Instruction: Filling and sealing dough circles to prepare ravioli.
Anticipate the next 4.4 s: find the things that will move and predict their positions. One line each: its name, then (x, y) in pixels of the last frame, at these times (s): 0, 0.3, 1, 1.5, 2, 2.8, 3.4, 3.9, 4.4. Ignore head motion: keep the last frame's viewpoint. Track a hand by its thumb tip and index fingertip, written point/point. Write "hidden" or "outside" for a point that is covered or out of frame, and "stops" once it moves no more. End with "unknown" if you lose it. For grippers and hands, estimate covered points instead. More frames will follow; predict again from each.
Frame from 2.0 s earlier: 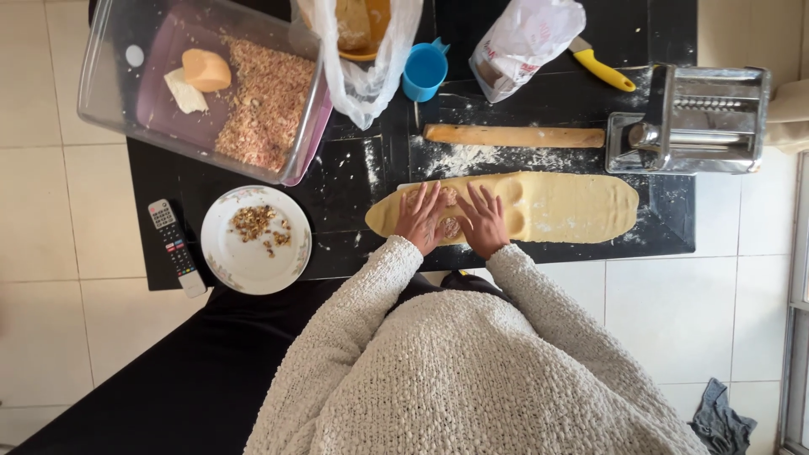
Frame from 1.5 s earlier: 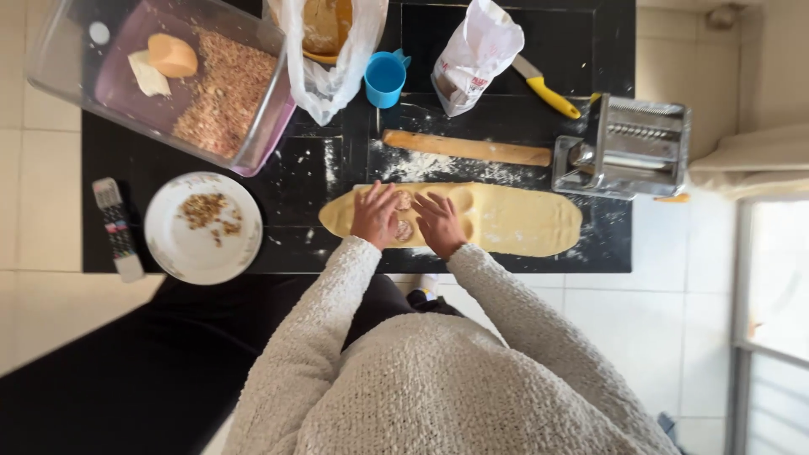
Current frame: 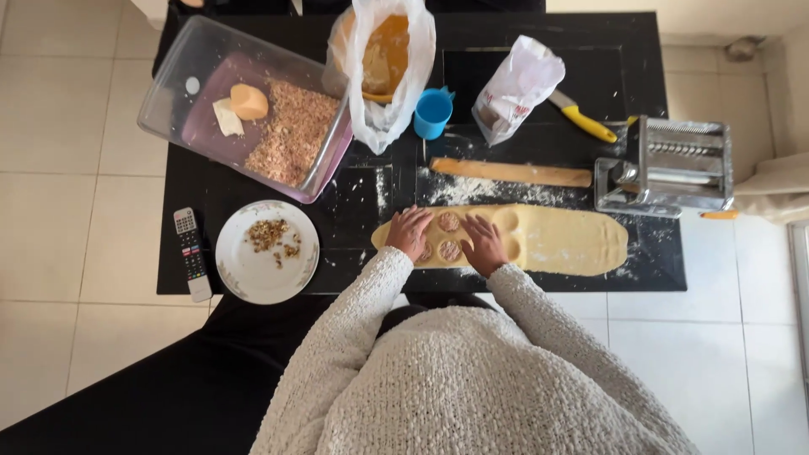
left hand: (422, 235)/(431, 214) (435, 245)/(443, 214) (438, 247)/(446, 217) (440, 246)/(445, 215) (447, 255)/(454, 219) (445, 254)/(453, 221) (451, 253)/(456, 225) stops
right hand: (461, 242)/(460, 219) (452, 252)/(457, 221) (455, 246)/(459, 221) (446, 250)/(451, 221) (456, 248)/(461, 222) (458, 245)/(460, 220) (475, 245)/(476, 226) (485, 243)/(478, 232) (471, 259)/(473, 231)

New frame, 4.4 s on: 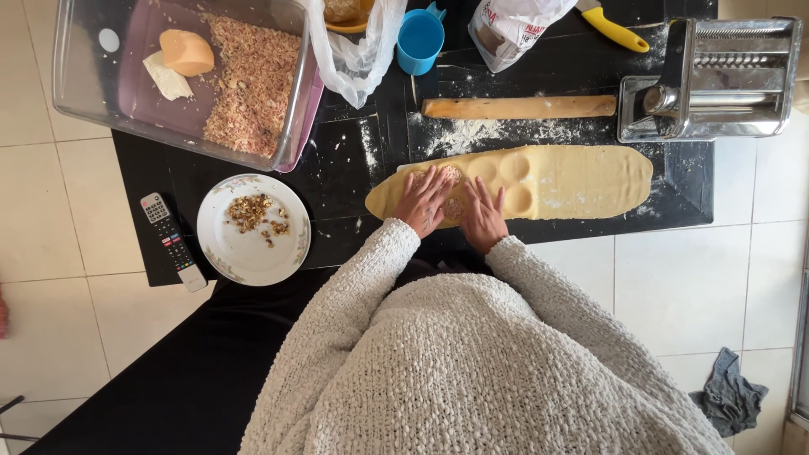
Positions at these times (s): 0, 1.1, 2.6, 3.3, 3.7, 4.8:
left hand: (442, 208)/(451, 178) (437, 209)/(444, 176) (434, 208)/(443, 170) (433, 204)/(440, 167) stops
right hand: (468, 214)/(468, 183) (455, 203)/(446, 175) (468, 199)/(458, 171) (456, 201)/(453, 181) (461, 196)/(454, 174) (463, 195)/(458, 168)

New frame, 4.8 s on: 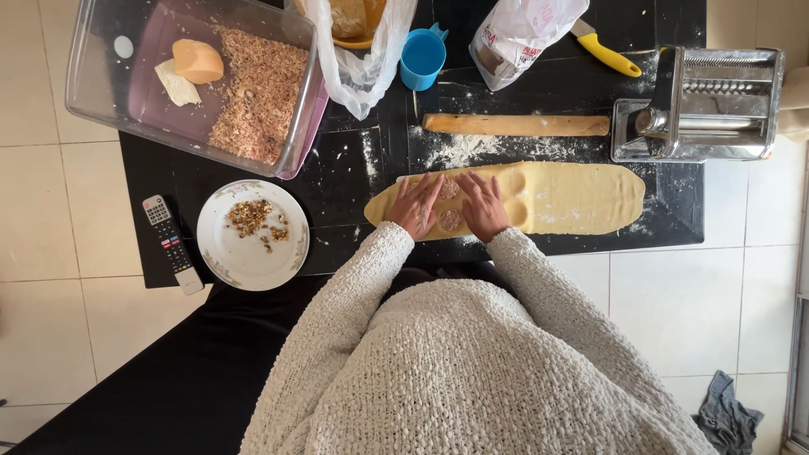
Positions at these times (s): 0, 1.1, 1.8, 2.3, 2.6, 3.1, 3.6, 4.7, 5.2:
right hand: (462, 205)/(458, 178) (462, 202)/(456, 177) (462, 214)/(452, 183) (463, 211)/(455, 185) (467, 209)/(458, 184) (466, 210)/(459, 183) (473, 207)/(468, 184) (456, 209)/(450, 182) (454, 218)/(449, 194)

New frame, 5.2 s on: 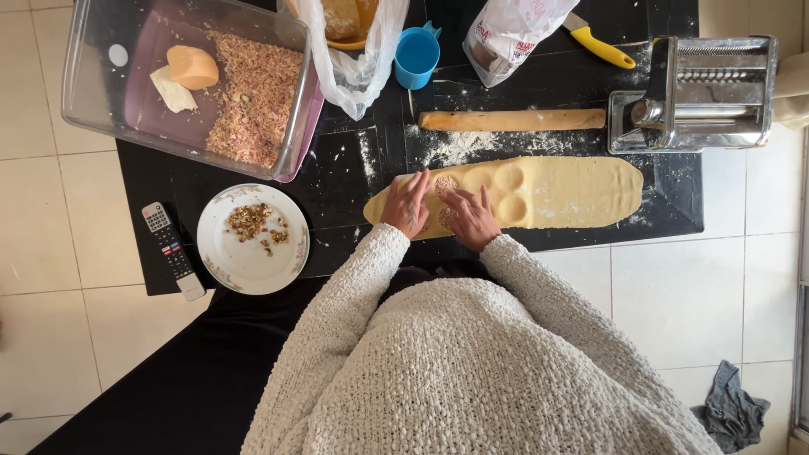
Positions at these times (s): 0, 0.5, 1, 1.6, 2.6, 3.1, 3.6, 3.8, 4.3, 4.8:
left hand: (420, 203)/(424, 166) (429, 211)/(439, 173) (422, 205)/(432, 171) (430, 215)/(430, 172) (437, 222)/(444, 181) (436, 222)/(449, 183) (436, 209)/(441, 172) (430, 205)/(431, 168) (424, 205)/(426, 169) (423, 206)/(427, 169)
right hand: (452, 219)/(445, 195) (457, 213)/(456, 192) (457, 216)/(450, 194) (457, 208)/(456, 182) (461, 208)/(464, 186) (465, 207)/(464, 187) (467, 206)/(467, 185) (463, 208)/(461, 191) (459, 214)/(448, 193) (465, 202)/(457, 182)

